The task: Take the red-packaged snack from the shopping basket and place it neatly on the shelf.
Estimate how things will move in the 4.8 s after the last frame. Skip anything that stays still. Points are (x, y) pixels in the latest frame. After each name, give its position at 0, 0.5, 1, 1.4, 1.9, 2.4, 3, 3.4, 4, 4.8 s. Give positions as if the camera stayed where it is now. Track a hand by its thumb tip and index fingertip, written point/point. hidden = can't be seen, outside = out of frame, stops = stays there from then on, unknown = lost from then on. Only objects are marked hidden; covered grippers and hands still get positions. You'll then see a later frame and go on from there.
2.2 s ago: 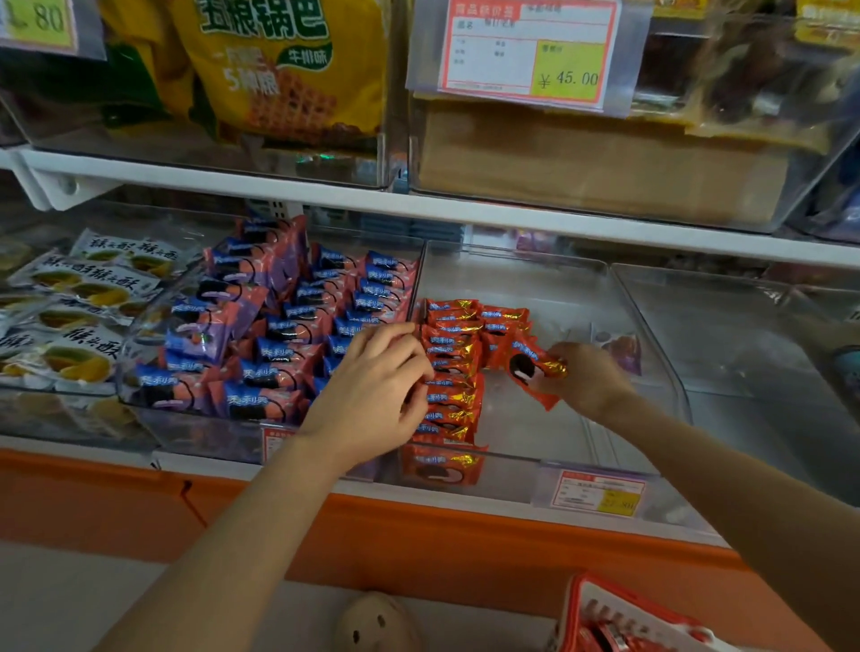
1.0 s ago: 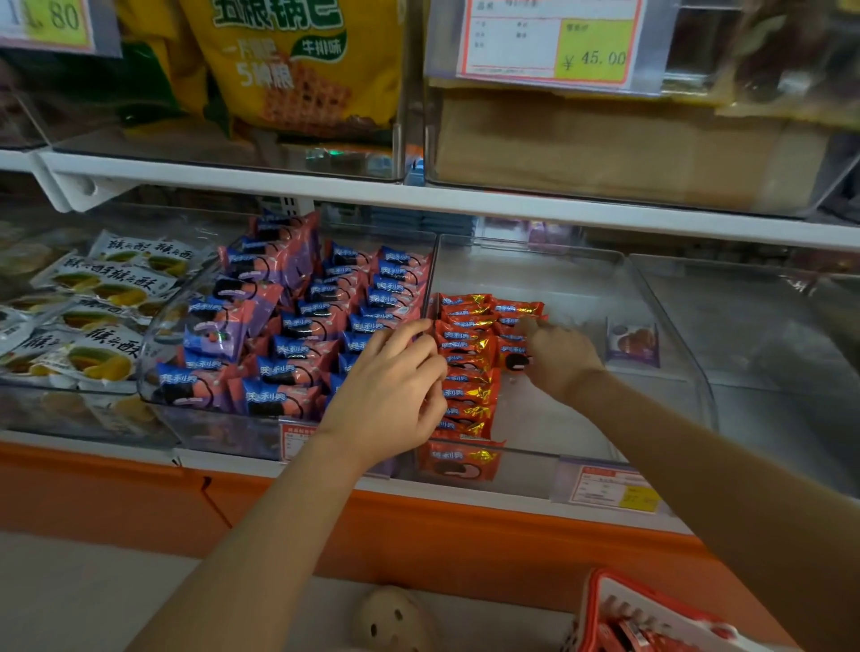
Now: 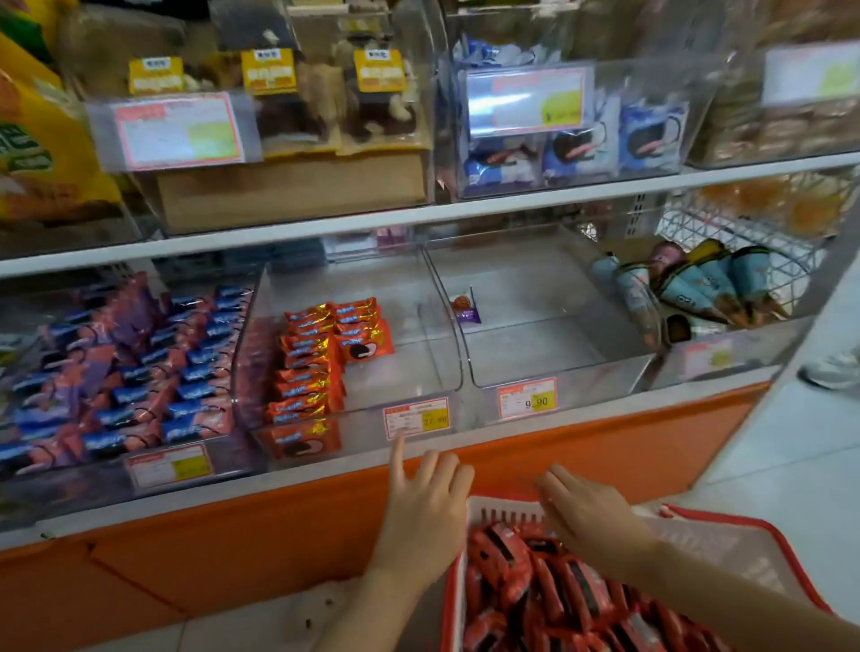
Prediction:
red Oreo snack packet: hidden hidden hidden (566, 555) (531, 518) (443, 507) (340, 457) (310, 343) (366, 351) (342, 357)
red Oreo snack packet: hidden hidden hidden hidden (489, 506) (417, 509) (261, 434) (202, 424) (215, 419) (238, 427)
left hand: (454, 492)/(462, 481) (490, 546)/(525, 510) (494, 562)/(532, 528) (498, 554)/(519, 529) (491, 512)/(488, 467) (436, 526)/(413, 494) (269, 447)/(248, 409) (203, 442)/(185, 416) (225, 430)/(208, 409) (244, 438)/(234, 403)
right hand: (543, 503)/(538, 500) (583, 583)/(575, 533) (585, 575)/(572, 540) (571, 564)/(564, 532) (531, 522)/(519, 491) (429, 525)/(433, 500) (345, 462)/(330, 428) (303, 352)/(306, 323) (364, 358)/(372, 336) (349, 355)/(339, 329)

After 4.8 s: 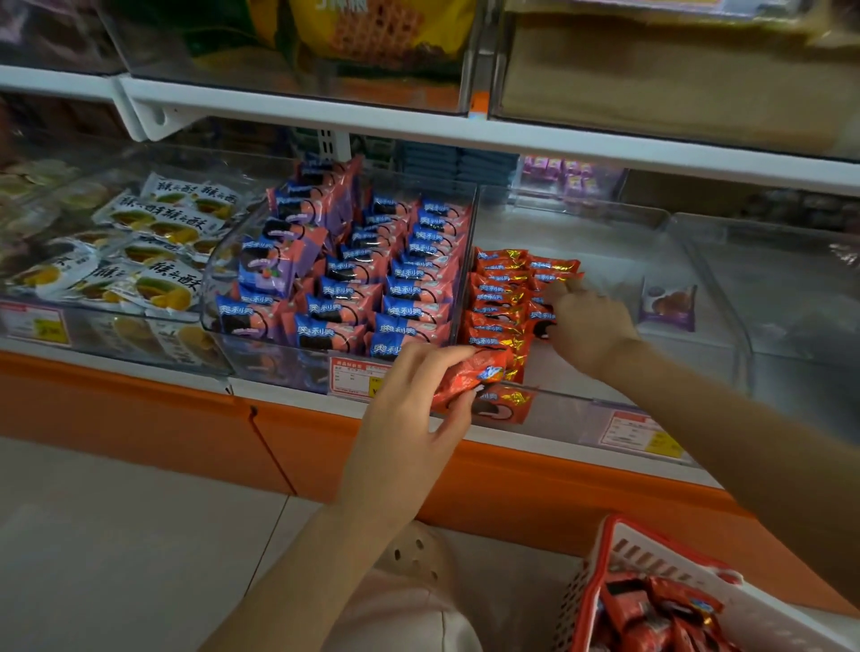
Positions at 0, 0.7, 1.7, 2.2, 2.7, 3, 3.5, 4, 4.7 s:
red Oreo snack packet: (543, 320) (571, 324) (571, 324) hidden hidden hidden hidden hidden hidden
red Oreo snack packet: (472, 374) (530, 373) (586, 307) (555, 338) stops
left hand: (477, 390)/(471, 344) (528, 376)/(507, 356) (515, 431)/(504, 381) (504, 444)/(504, 382) (505, 439)/(501, 382) (505, 441)/(500, 382) (500, 444)/(501, 382) (487, 461)/(490, 385) (672, 618)/(693, 569)
right hand: (552, 321)/(547, 287) (533, 395)/(547, 348) (588, 319)/(593, 294) (553, 343)/(559, 310) (563, 336)/(539, 297) (549, 338)/(551, 306) (554, 331)/(546, 294) (639, 422)/(614, 381) outside/(741, 608)

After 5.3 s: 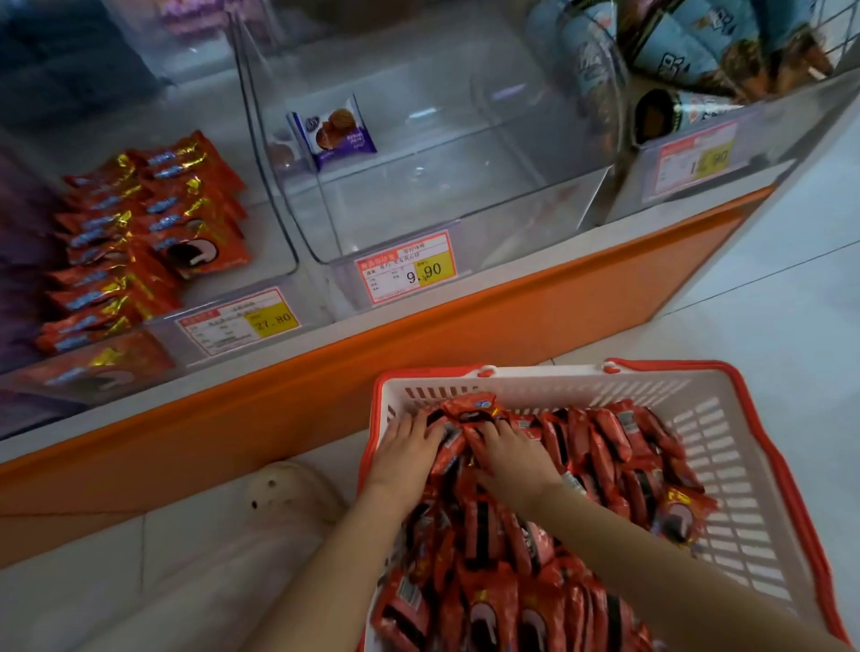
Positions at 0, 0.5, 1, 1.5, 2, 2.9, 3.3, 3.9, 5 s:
red Oreo snack packet: (478, 437) (484, 448) (413, 435) (313, 395) (162, 223) (217, 264) (193, 270) (144, 285) hidden
red Oreo snack packet: (445, 448) (443, 465) (345, 443) (96, 397) outside outside outside (142, 235) (189, 284)
left hand: (417, 452)/(444, 404) (440, 441)/(444, 425) (373, 452)/(348, 419) (143, 390)/(102, 360) outside outside outside (102, 381)/(87, 345) (144, 399)/(79, 338)
right hand: (471, 461)/(474, 423) (480, 463)/(471, 415) (394, 465)/(396, 420) (249, 440)/(294, 378) (126, 240)/(130, 210) (198, 267)/(184, 220) outside (153, 245)/(154, 200) (136, 318)/(153, 288)

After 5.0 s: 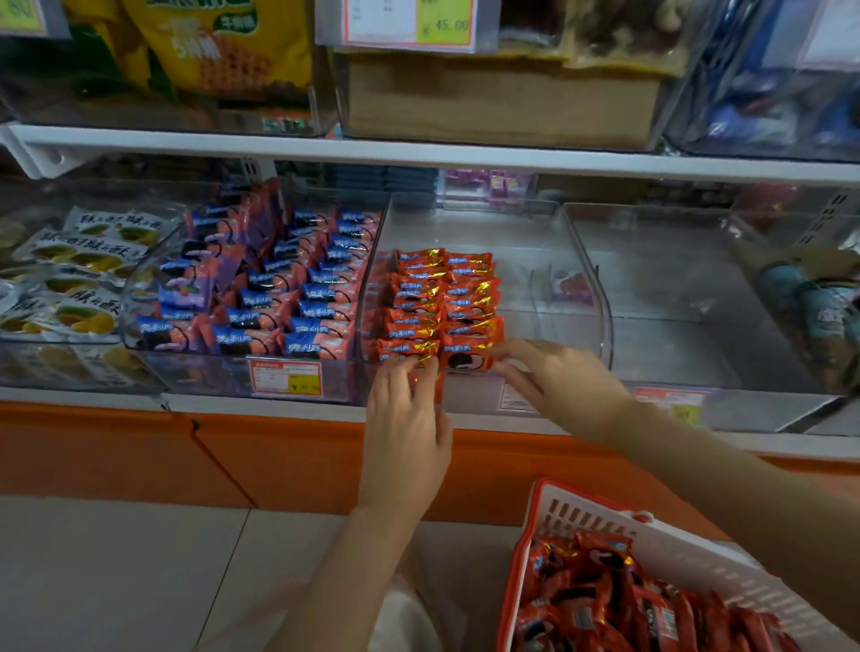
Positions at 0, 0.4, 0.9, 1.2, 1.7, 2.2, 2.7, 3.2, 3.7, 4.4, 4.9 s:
red Oreo snack packet: hidden hidden hidden hidden (696, 625) (675, 565) (587, 532) (490, 457) (477, 299) (459, 362) (460, 366)
red Oreo snack packet: hidden hidden hidden hidden (605, 605) (584, 520) (514, 484) (354, 450) (301, 411) (306, 413) (306, 404)
left hand: (440, 417)/(430, 360) (538, 534)/(541, 484) (574, 612)/(610, 568) (573, 623)/(618, 581) (606, 591)/(607, 575) (583, 548)/(608, 513) (541, 518)/(499, 438) (390, 453)/(361, 404) (322, 414)/(289, 379) (335, 414)/(295, 385) (330, 407)/(291, 379)
right hand: (491, 365)/(487, 348) (620, 500)/(602, 481) outside/(646, 607) outside/(630, 629) (673, 633)/(690, 606) (636, 593)/(630, 525) (555, 550)/(583, 446) (471, 448)/(483, 403) (464, 305)/(479, 275) (462, 368)/(457, 349) (465, 361)/(452, 343)

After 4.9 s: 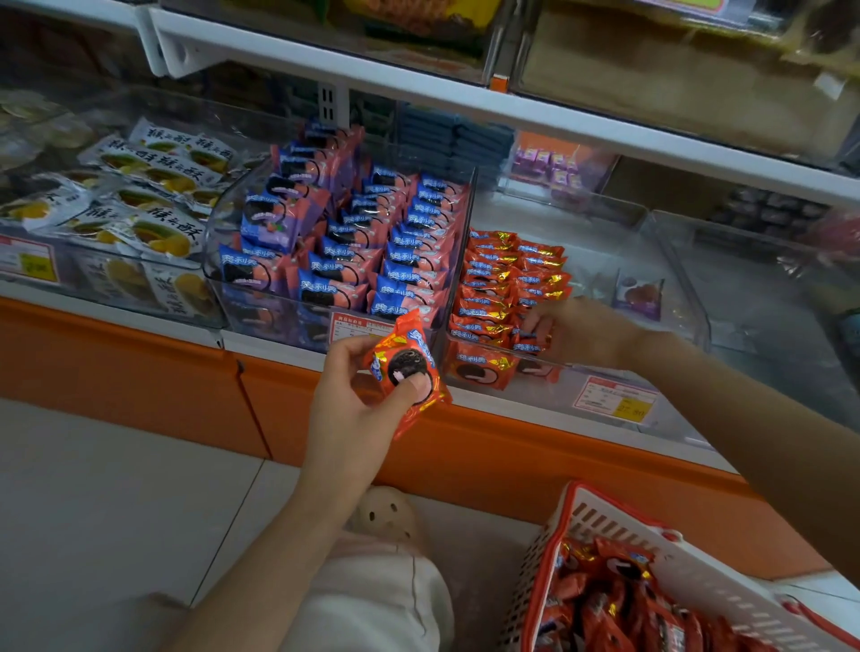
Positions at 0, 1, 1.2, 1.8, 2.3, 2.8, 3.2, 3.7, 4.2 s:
red Oreo snack packet: (535, 356) (610, 349) (610, 349) hidden hidden hidden hidden hidden hidden
red Oreo snack packet: (404, 368) (542, 421) (573, 391) (540, 362) (536, 378) stops
left hand: (426, 375)/(393, 340) (493, 387)/(504, 408) (513, 366)/(523, 372) (497, 384)/(504, 326) (489, 397)/(498, 336) (487, 391)/(505, 321) (529, 514)/(538, 456) outside/(629, 618) outside/(658, 645)
right hand: (536, 353)/(524, 331) (535, 424)/(536, 395) (566, 400)/(562, 359) (556, 362)/(547, 354) (550, 354)/(544, 362) (605, 374)/(581, 350) (731, 521)/(716, 506) outside outside

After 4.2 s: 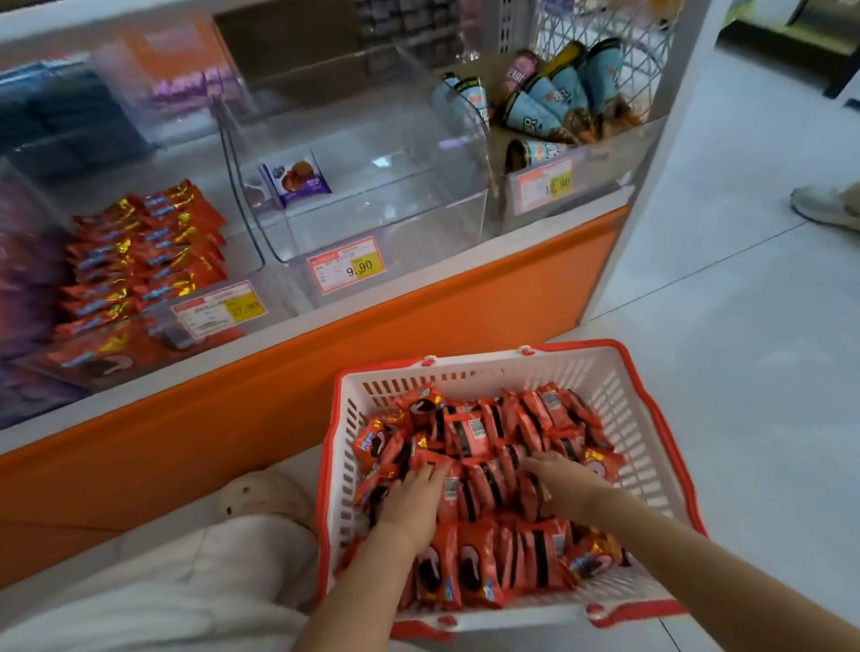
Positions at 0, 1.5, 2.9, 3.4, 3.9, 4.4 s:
red Oreo snack packet: (533, 491) (292, 399) (199, 180) (217, 192) (217, 193) hidden
red Oreo snack packet: (433, 473) (221, 414) outside outside outside outside
left hand: (413, 502)/(449, 448) (272, 421)/(232, 408) outside (9, 245)/outside (17, 248)/outside (12, 236)/outside
right hand: (540, 493)/(516, 459) (270, 408)/(303, 355) (193, 188)/(205, 162) (217, 187)/(214, 171) (225, 193)/(210, 175) (100, 213)/(54, 173)

